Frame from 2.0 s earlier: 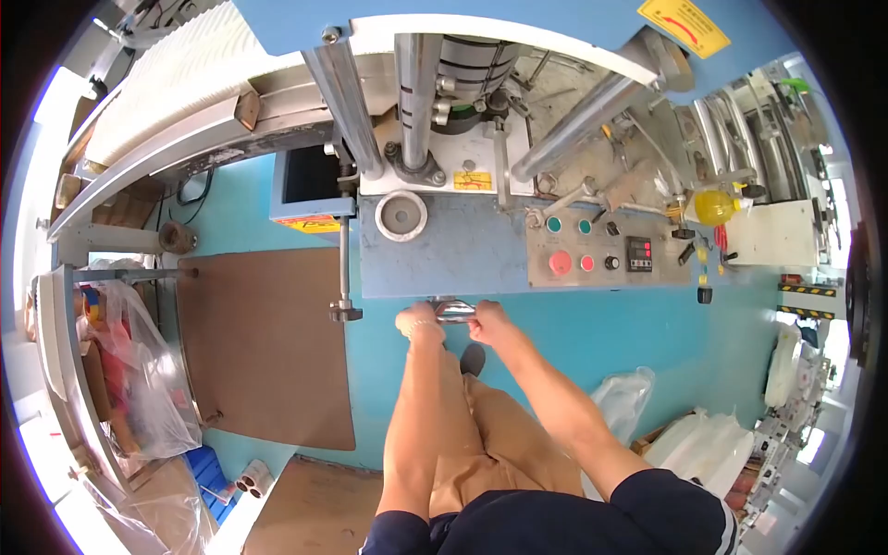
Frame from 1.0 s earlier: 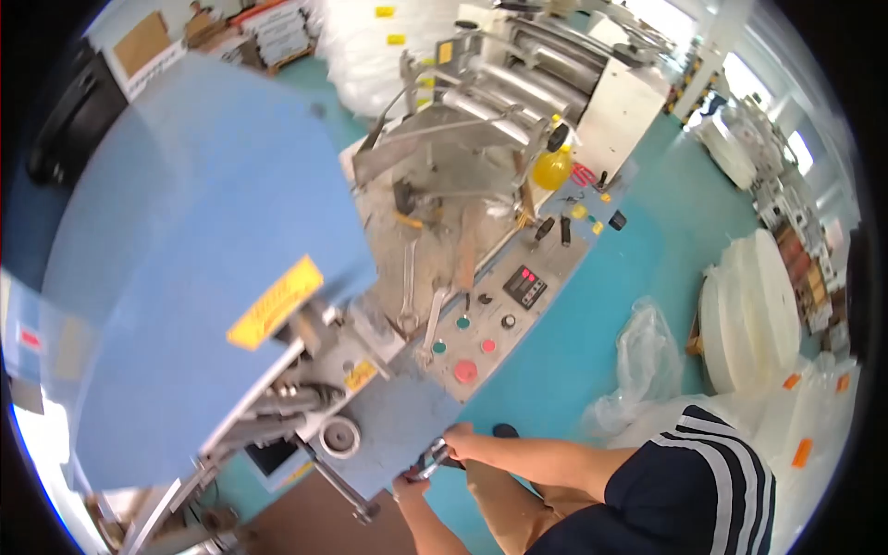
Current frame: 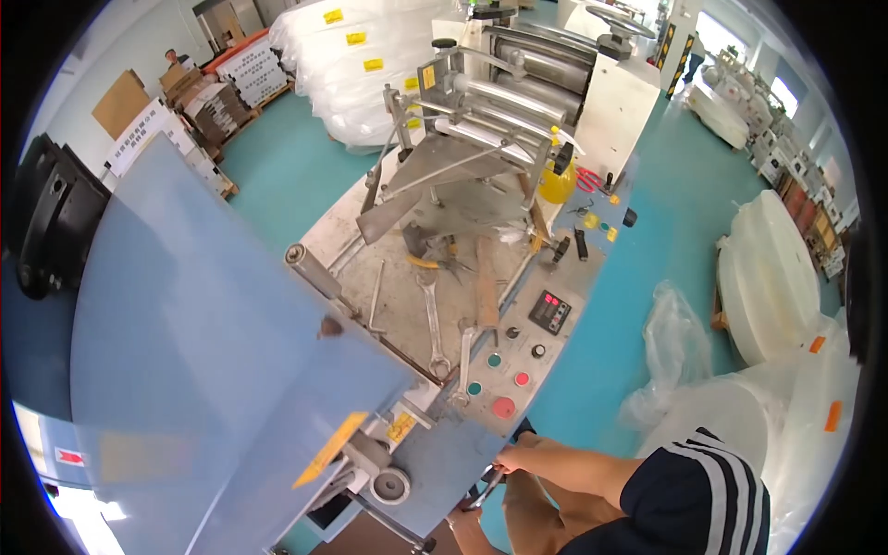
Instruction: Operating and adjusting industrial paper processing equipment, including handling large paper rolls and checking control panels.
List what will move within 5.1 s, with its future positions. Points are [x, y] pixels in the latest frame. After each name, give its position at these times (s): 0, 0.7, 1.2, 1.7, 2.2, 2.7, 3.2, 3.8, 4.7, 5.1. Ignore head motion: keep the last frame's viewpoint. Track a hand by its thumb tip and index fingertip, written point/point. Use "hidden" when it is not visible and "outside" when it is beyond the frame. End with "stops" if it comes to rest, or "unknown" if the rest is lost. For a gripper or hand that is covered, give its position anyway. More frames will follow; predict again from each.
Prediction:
long dark hex key: hidden hidden hidden hidden [617, 184] [649, 131] [615, 43] [618, 53] [615, 47] [611, 54]
left hand: [446, 493]/[455, 490] [442, 509]/[450, 504] [455, 480]/[471, 480] [621, 302]/[613, 307] [616, 254]/[608, 263] [641, 127]/[640, 119] [597, 37]/[595, 33] [603, 44]/[598, 41] [593, 44]/[592, 39] [592, 46]/[595, 43]
right hand: [495, 471]/[498, 470] [479, 466]/[486, 468] [585, 393]/[589, 399] [629, 260]/[631, 266] [608, 201]/[603, 195] [661, 138]/[658, 138] [638, 53]/[634, 55] [631, 45]/[627, 54] [640, 55]/[641, 59] [626, 64]/[631, 64]

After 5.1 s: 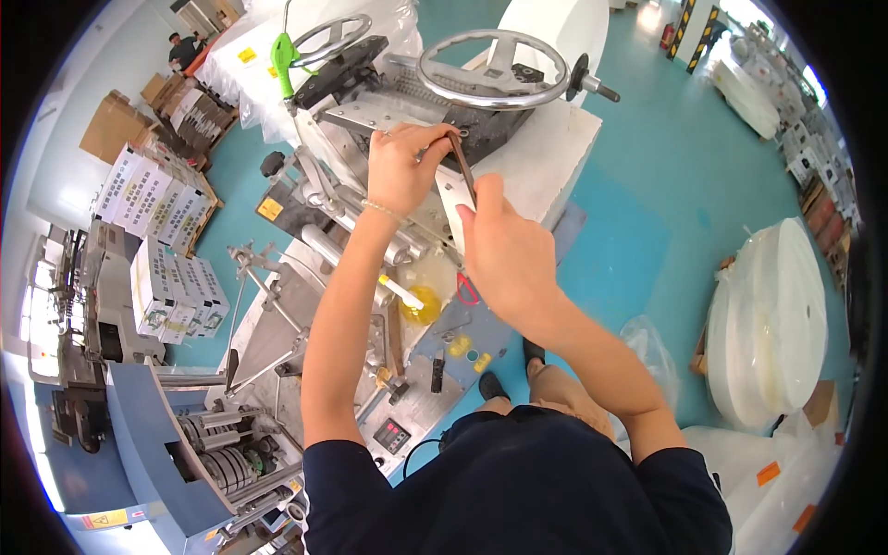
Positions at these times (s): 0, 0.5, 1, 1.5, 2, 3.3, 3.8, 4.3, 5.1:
long dark hex key: [465, 169] [484, 140] [484, 108] [548, 155] [520, 68] [511, 64] [500, 75] [493, 75] [527, 52]
left hand: [446, 145]/[453, 134] [451, 144]/[444, 135] [454, 131]/[445, 127] [525, 159]/[516, 154] [531, 94]/[520, 79] [513, 75]/[507, 76] [506, 72]/[497, 69] [501, 72]/[490, 74] [516, 69]/[505, 71]
right hand: [471, 209]/[487, 203] [529, 153]/[541, 152] [547, 57]/[550, 67] [587, 153]/[585, 159] [554, 60]/[563, 68] [499, 30]/[482, 41] [555, 62]/[556, 62] [522, 38]/[532, 49] [562, 11]/[546, 27]

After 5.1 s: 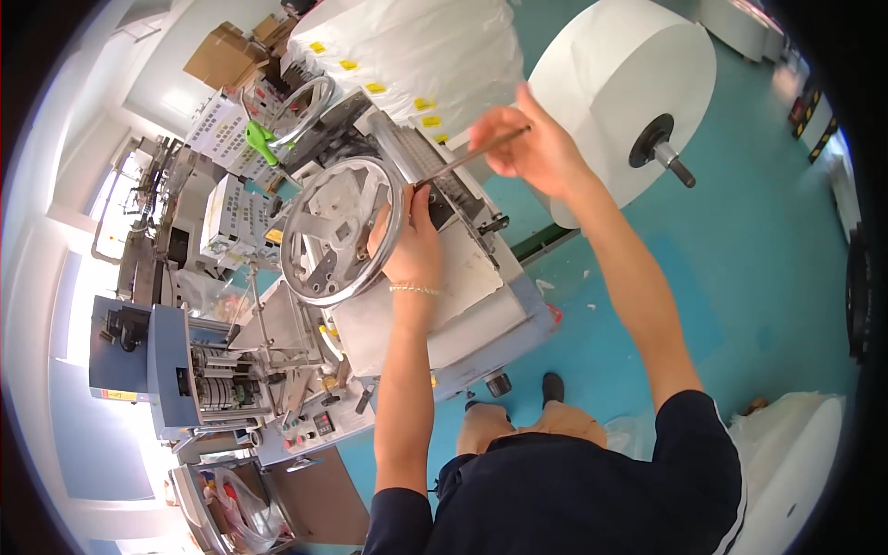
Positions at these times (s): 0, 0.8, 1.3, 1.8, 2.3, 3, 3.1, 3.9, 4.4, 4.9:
long dark hex key: [469, 155] [430, 155] [456, 142] [522, 121] [413, 406] [346, 397] stops
left hand: [423, 194]/[415, 192] [429, 188]/[423, 194] [447, 183]/[439, 187] [486, 212]/[471, 211] [415, 467]/[404, 460] [322, 499]/[335, 497] [309, 493]/[319, 488] [315, 461]/[321, 466] [310, 466]/[319, 467] [330, 459]/[336, 456]
right hand: [514, 96]/[481, 127] [398, 126]/[422, 122] [408, 115]/[430, 117] [437, 63]/[435, 60] [402, 418]/[419, 421] [329, 475]/[338, 480] [324, 460]/[331, 470] [332, 460]/[331, 461] [333, 457]/[328, 463] [343, 457]/[340, 460]

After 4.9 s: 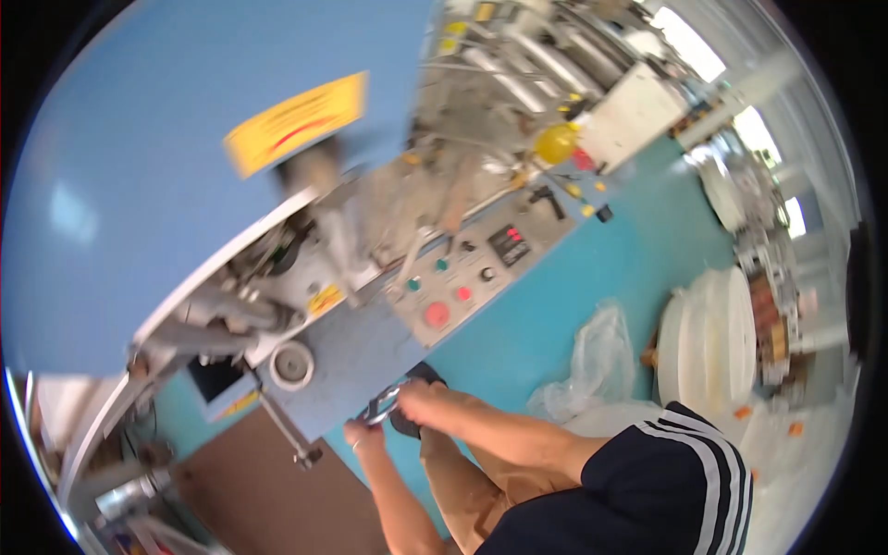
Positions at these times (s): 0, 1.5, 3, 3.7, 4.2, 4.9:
small chrome handwheel: [384, 402] [410, 385] [403, 398] [407, 389] [417, 380] [385, 403]
left hand: [390, 378]/[397, 370] [364, 400]/[375, 391] [390, 389]/[410, 383] [367, 397]/[368, 398] [377, 387]/[383, 392] [350, 405]/[349, 408]
right hand: [445, 352]/[441, 359] [414, 365]/[416, 368] [425, 361]/[429, 367] [426, 364]/[430, 363] [431, 350]/[436, 350] [409, 392]/[416, 395]

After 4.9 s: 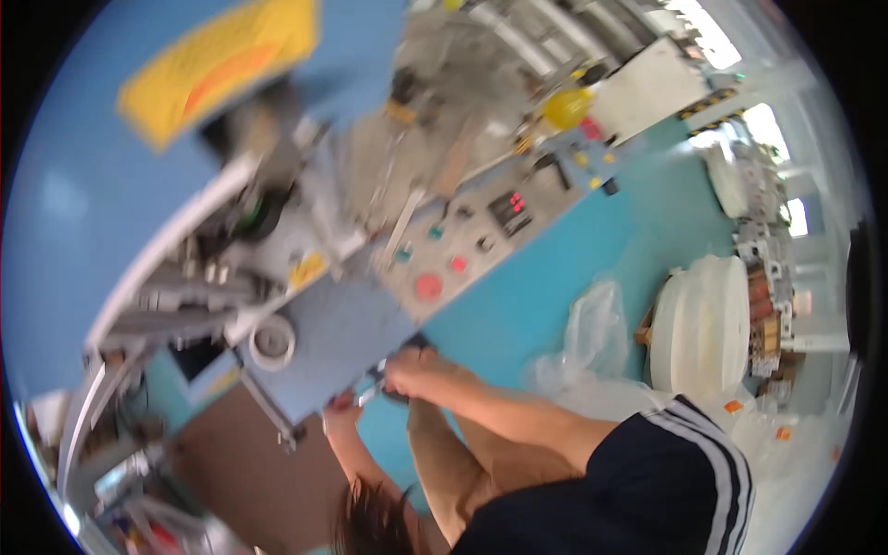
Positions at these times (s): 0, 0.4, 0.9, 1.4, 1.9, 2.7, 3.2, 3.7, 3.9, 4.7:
small chrome handwheel: [366, 387] [380, 372] [380, 378] [377, 378] [390, 362] [390, 370] [375, 381] [377, 381] [382, 377] [384, 375]
left hand: [333, 389]/[333, 392] [351, 382]/[349, 388] [347, 395]/[360, 380] [359, 387]/[380, 377] [363, 381]/[389, 367] [367, 372]/[371, 369] [375, 376]/[355, 385] [364, 374]/[369, 371] [364, 372]/[365, 370] [349, 372]/[353, 369]
right hand: [389, 376]/[396, 378] [404, 341]/[405, 347] [406, 348]/[412, 349] [411, 340]/[418, 344] [418, 334]/[429, 334] [427, 329]/[423, 339] [425, 337]/[425, 348] [422, 336]/[423, 345] [421, 335]/[425, 341] [400, 360]/[399, 373]

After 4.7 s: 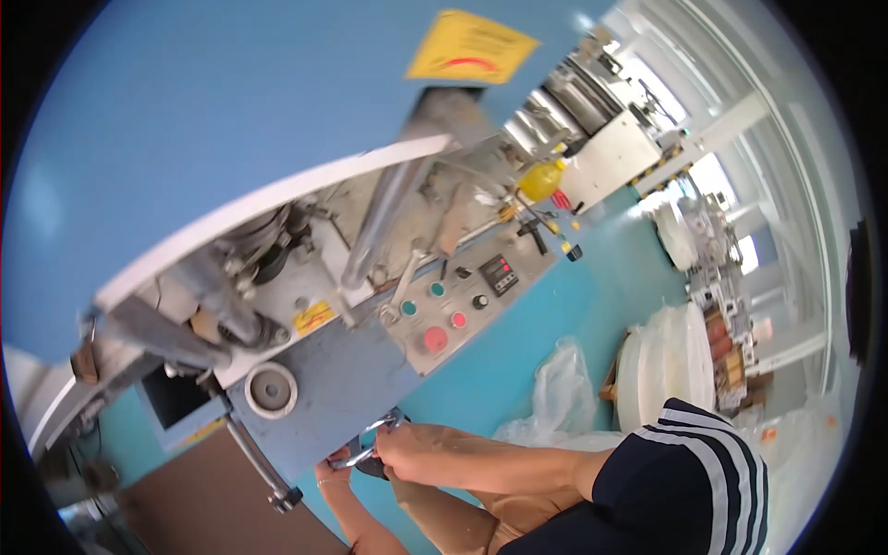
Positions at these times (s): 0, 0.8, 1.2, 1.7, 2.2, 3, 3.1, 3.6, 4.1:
small chrome handwheel: [366, 443] [381, 429] stops
left hand: [321, 442]/[326, 439] [319, 464]/[332, 455] [378, 454]/[393, 455] [455, 347]/[467, 372] [455, 354]/[463, 361] [470, 347]/[471, 360] [482, 333]/[471, 337] [469, 326]/[446, 306] [520, 341]/[509, 332]
right hand: [379, 427]/[378, 441] [486, 328]/[489, 320] [556, 251]/[564, 242] [565, 249]/[569, 246] [566, 247]/[570, 248] [462, 274]/[469, 269] [459, 276]/[463, 272] [453, 285]/[451, 278] [537, 265]/[537, 258]

